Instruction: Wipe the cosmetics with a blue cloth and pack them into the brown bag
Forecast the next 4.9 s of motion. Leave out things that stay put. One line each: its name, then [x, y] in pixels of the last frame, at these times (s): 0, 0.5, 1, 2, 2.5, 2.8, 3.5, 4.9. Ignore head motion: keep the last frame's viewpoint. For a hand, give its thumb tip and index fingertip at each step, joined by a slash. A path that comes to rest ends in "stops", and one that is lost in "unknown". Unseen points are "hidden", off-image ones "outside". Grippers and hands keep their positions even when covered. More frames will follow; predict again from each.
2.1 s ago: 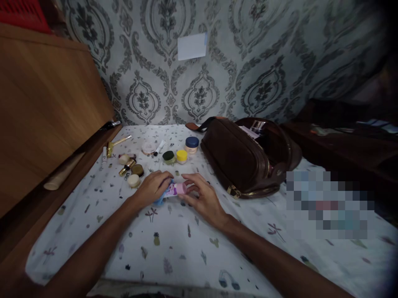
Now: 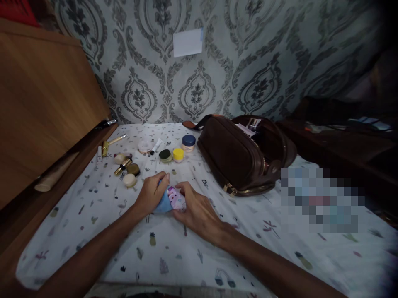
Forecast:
blue cloth: [163, 204] [161, 202] [158, 202] [164, 178] [165, 176] [174, 184] [171, 189] [167, 190]
pink and white cosmetic tube: [176, 199] [174, 198] [175, 204] [184, 179] [178, 185] [185, 184] stops
left hand: [169, 175]/[166, 187] [168, 175]/[166, 187] [163, 169]/[164, 184] [161, 173]/[161, 170] [164, 171]/[165, 172] [176, 184]/[178, 184] [175, 183]/[179, 181] [174, 186]/[175, 187]
right hand: [174, 210]/[174, 188] [171, 209]/[169, 201] [175, 199]/[165, 204] [185, 177]/[181, 176] [174, 191]/[179, 186] [178, 187]/[187, 182] [179, 186]/[181, 183] [184, 179]/[187, 170]

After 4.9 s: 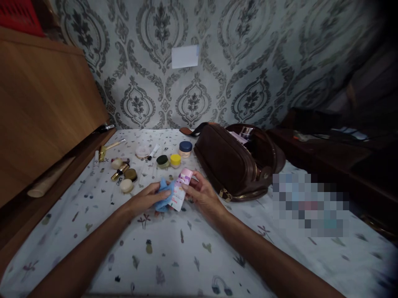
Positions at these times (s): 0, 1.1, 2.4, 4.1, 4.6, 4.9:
blue cloth: [164, 195] [157, 185] [268, 220] hidden hidden hidden
pink and white cosmetic tube: [180, 190] [179, 181] [275, 170] [272, 169] stops
left hand: [172, 191]/[172, 193] [169, 183]/[163, 177] [257, 225]/[264, 197] unknown
right hand: [181, 185]/[184, 176] [194, 173]/[191, 172] [293, 161]/[289, 161] [299, 175]/[285, 160] [215, 193]/[203, 191] [174, 192]/[166, 194]

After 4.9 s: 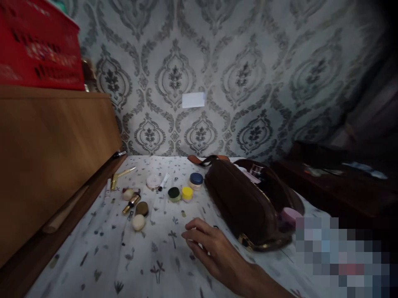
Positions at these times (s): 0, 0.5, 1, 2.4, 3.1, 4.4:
blue cloth: hidden [168, 235] [170, 235] [168, 236] [165, 227] [169, 211]
makeup brush with cream handle: [125, 172] [125, 172] [125, 172] [136, 185] [179, 210] [186, 218]
right hand: [192, 242]/[182, 242] [166, 222]/[159, 223] [138, 181]/[133, 175] [143, 189]/[143, 186] [183, 218]/[182, 214] [196, 224]/[192, 217]

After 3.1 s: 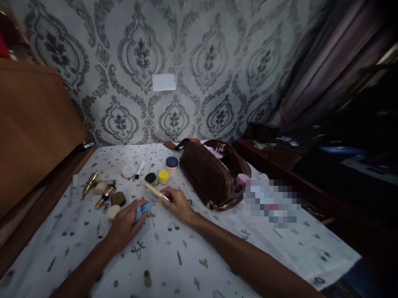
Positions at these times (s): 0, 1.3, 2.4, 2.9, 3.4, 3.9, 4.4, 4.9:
blue cloth: [143, 210] [147, 196] [145, 196] [159, 200] [153, 199] [150, 203] [169, 211] [154, 201]
makeup brush with cream handle: [157, 192] [164, 198] [162, 198] [167, 202] stops
left hand: [144, 212]/[148, 204] [145, 198]/[146, 196] [143, 198]/[145, 196] [154, 205]/[161, 193] [151, 204]/[155, 196] [150, 202]/[152, 200] [164, 212]/[170, 200] [155, 205]/[155, 196]
right hand: [161, 199]/[159, 196] [173, 201]/[169, 196] [174, 203]/[171, 197] [173, 202]/[173, 201] [176, 195]/[179, 201] [177, 196]/[175, 192] [173, 201]/[175, 208] [180, 191]/[184, 201]

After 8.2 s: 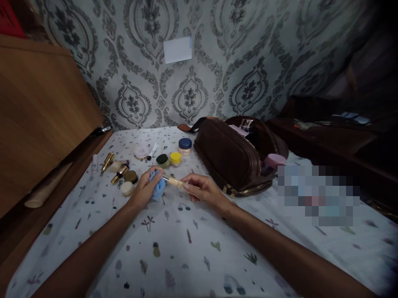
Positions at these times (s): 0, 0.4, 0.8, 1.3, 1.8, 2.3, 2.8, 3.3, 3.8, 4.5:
blue cloth: [158, 185] [158, 186] [155, 177] [167, 195] [163, 192] [162, 193] [161, 190] [172, 173] [214, 169] [235, 158]
makeup brush with cream handle: [176, 183] [179, 184] [178, 183] [183, 193] [180, 188] [180, 192] [174, 196] [192, 202] [246, 204] [391, 159]
left hand: [164, 171]/[163, 176] [164, 171]/[163, 177] [158, 170]/[159, 164] [168, 188]/[168, 187] [165, 188]/[166, 186] [162, 184]/[163, 184] [168, 194]/[166, 192] [191, 171]/[181, 176] [227, 148]/[212, 158] [230, 159]/[249, 151]
right hand: [182, 185]/[180, 185] [181, 191]/[179, 181] [184, 188]/[182, 186] [180, 186]/[188, 201] [183, 191]/[182, 189] [182, 181]/[181, 200] [181, 202]/[177, 197] [190, 215]/[180, 199] [257, 187]/[228, 190] outside/[362, 146]

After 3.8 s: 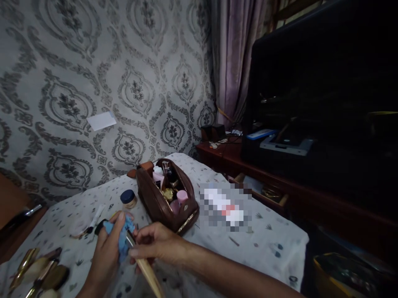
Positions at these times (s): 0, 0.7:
blue cloth: [122, 235] [144, 212]
makeup brush with cream handle: [144, 265] [189, 199]
left hand: [125, 211]/[128, 218] [141, 214]/[155, 199]
right hand: [127, 255]/[133, 254] [191, 185]/[186, 189]

